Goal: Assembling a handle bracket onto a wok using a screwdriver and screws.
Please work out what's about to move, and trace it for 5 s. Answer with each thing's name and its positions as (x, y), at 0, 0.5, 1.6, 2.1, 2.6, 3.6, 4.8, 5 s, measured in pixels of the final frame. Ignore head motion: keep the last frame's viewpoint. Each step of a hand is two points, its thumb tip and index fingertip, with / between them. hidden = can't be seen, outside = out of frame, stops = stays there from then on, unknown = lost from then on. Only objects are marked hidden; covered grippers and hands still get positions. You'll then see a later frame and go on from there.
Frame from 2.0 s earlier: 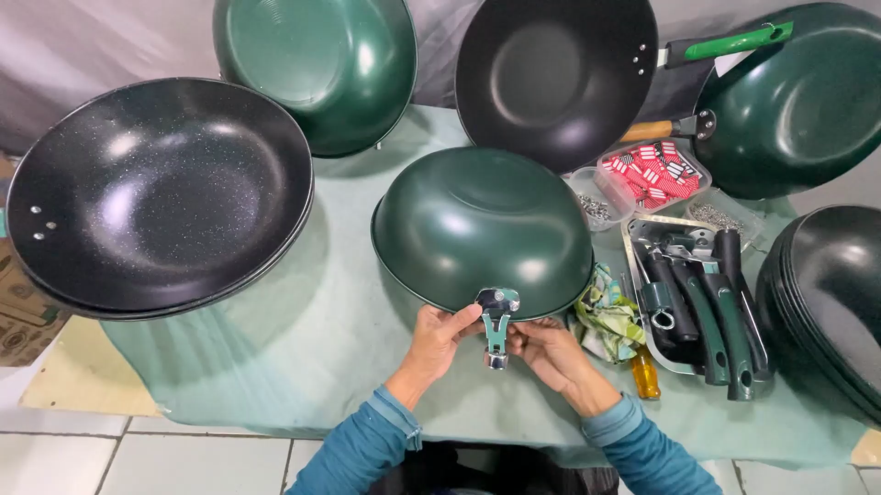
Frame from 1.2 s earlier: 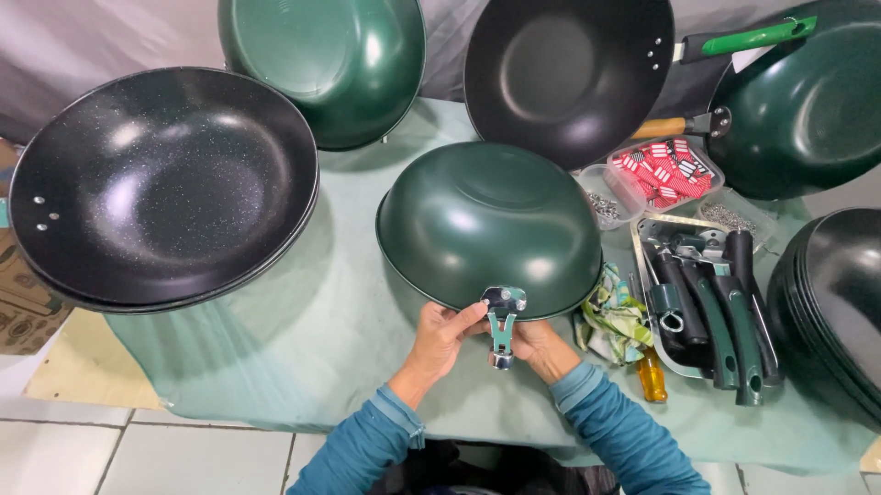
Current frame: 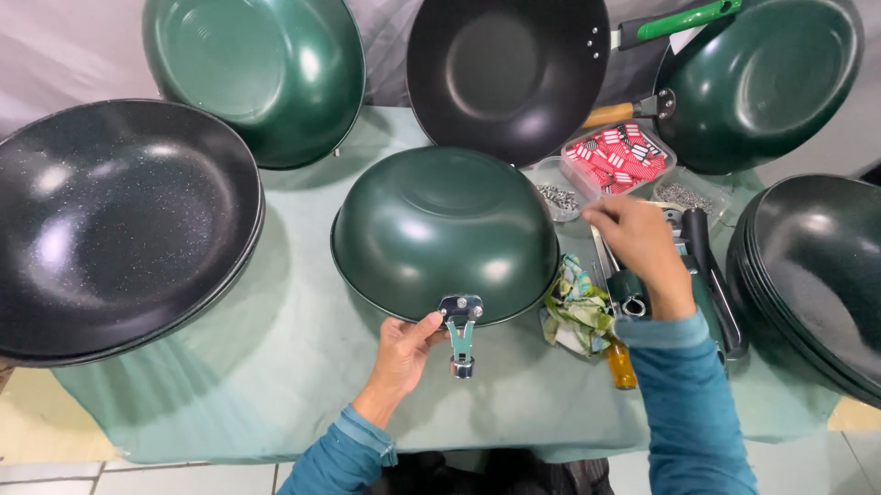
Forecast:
left hand: (442, 319)/(440, 302) (444, 321)/(449, 319) (443, 322)/(442, 306) stops
right hand: (580, 214)/(580, 213) (555, 203)/(558, 201) (566, 187)/(566, 188) (540, 196)/(537, 185) (445, 318)/(434, 317) (446, 320)/(443, 316) (480, 319)/(457, 336) (485, 317)/(445, 329)

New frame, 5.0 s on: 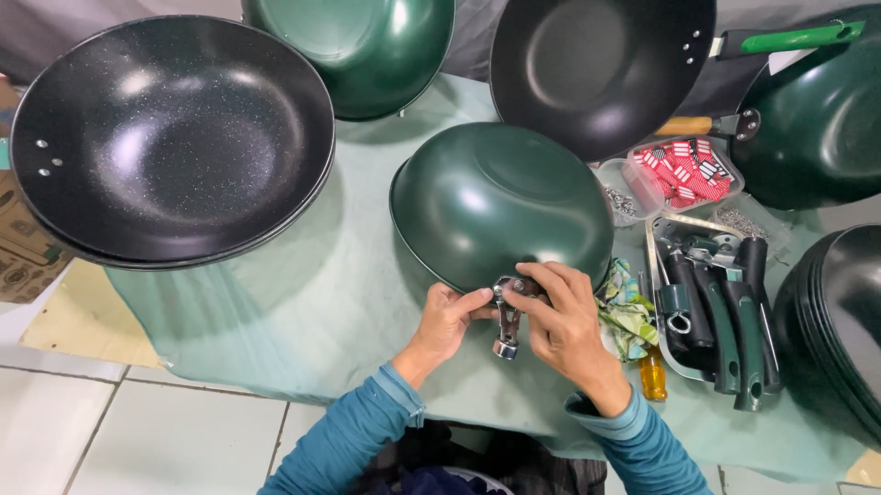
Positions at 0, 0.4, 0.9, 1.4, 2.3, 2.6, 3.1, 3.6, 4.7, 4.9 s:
green wok with black interior: (501, 214) (503, 214) (503, 215) (504, 217) (523, 240) (526, 241) (564, 234) (575, 241) (562, 243) (555, 240)
metal handle bracket: (507, 315) (508, 321) (509, 325) (510, 314) (505, 333) (493, 325) (481, 270) (422, 215) (419, 181) (413, 175)
yellow-handled screwdriver: (651, 363) (651, 363) (651, 363) (651, 363) (651, 363) (651, 363) (651, 363) (651, 363) (656, 374) (664, 378)
left hand: (489, 296)/(490, 278) (492, 296)/(495, 280) (495, 297)/(497, 282) (487, 299)/(486, 280) (448, 332)/(419, 277) (458, 295)/(476, 252) (465, 259)/(489, 212) (439, 237)/(420, 260) (438, 228)/(431, 184) (429, 223)/(425, 176)
right hand: (547, 294)/(506, 298) (507, 294)/(498, 292) (501, 295)/(504, 292) (598, 307)/(601, 301) (589, 322)/(601, 311) (584, 330)/(598, 320) (632, 290)/(646, 280) (606, 277)/(632, 253) (651, 388)/(656, 373) (669, 414)/(676, 388)

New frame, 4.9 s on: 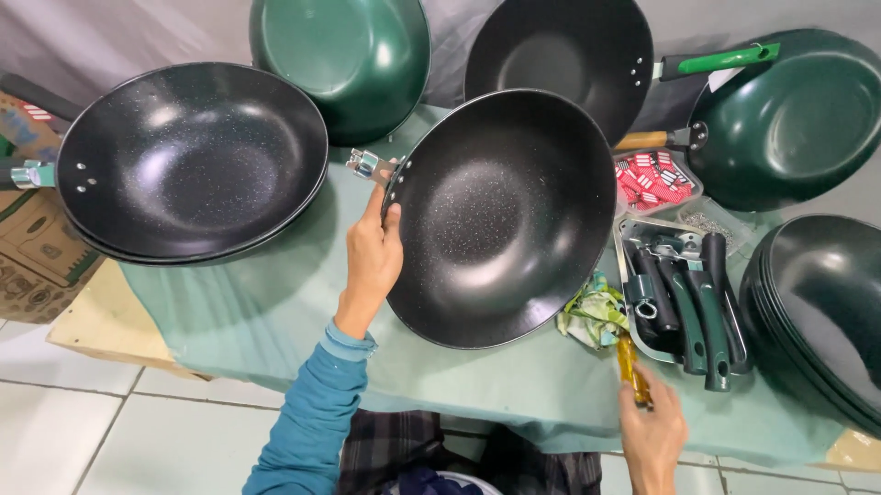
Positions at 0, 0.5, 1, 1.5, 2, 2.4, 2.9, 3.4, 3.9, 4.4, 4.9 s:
green wok with black interior: (500, 219) (500, 220) (488, 217) (485, 208) (488, 216) (487, 214) (490, 215) (492, 215) (487, 215) stops
metal handle bracket: (374, 168) (379, 161) (377, 145) (365, 141) (366, 155) (363, 157) (365, 160) (366, 161) (359, 163) stops
yellow-handled screwdriver: (626, 357) (728, 401) (519, 206) (493, 181) (483, 190) (476, 194) (486, 195) (485, 195) stops
left hand: (391, 209)/(385, 168) (396, 204)/(389, 171) (396, 193)/(391, 153) (393, 205)/(383, 142) (394, 218)/(382, 155) (391, 220)/(379, 155) (391, 225)/(382, 155) (392, 228)/(384, 160) (384, 230)/(382, 165) stops
right hand: (629, 388)/(636, 364) (714, 399)/(717, 377) (581, 227)/(581, 207) (552, 198)/(551, 185) (541, 207)/(538, 195) (534, 209)/(532, 198) (545, 210)/(543, 198) (542, 213)/(541, 198) (542, 220)/(553, 194) (541, 223)/(557, 188) (537, 222)/(549, 193)

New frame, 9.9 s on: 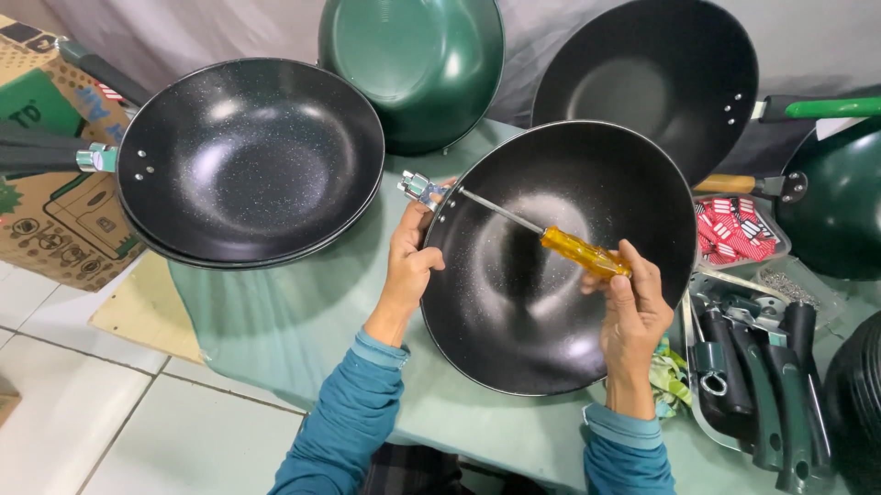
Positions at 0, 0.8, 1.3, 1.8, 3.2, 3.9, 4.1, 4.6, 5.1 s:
green wok with black interior: (557, 257) (559, 258) (552, 254) (548, 254) (547, 252) stops
metal handle bracket: (421, 190) (418, 191) (417, 186) (413, 186) (410, 181) stops
yellow-handled screwdriver: (546, 235) (548, 234) (538, 228) (539, 218) (533, 208) stops
left hand: (443, 263)/(449, 197) (440, 261)/(445, 197) (440, 259)/(441, 198) (433, 256)/(434, 199) (434, 253)/(436, 195) (428, 253)/(427, 205) stops
right hand: (617, 274)/(628, 244) (622, 273)/(638, 242) (610, 275)/(628, 239) (623, 245)/(629, 219) (602, 237)/(610, 208) (600, 233)/(609, 208) (601, 230)/(600, 213) (598, 227)/(600, 210) (599, 231)/(607, 208)

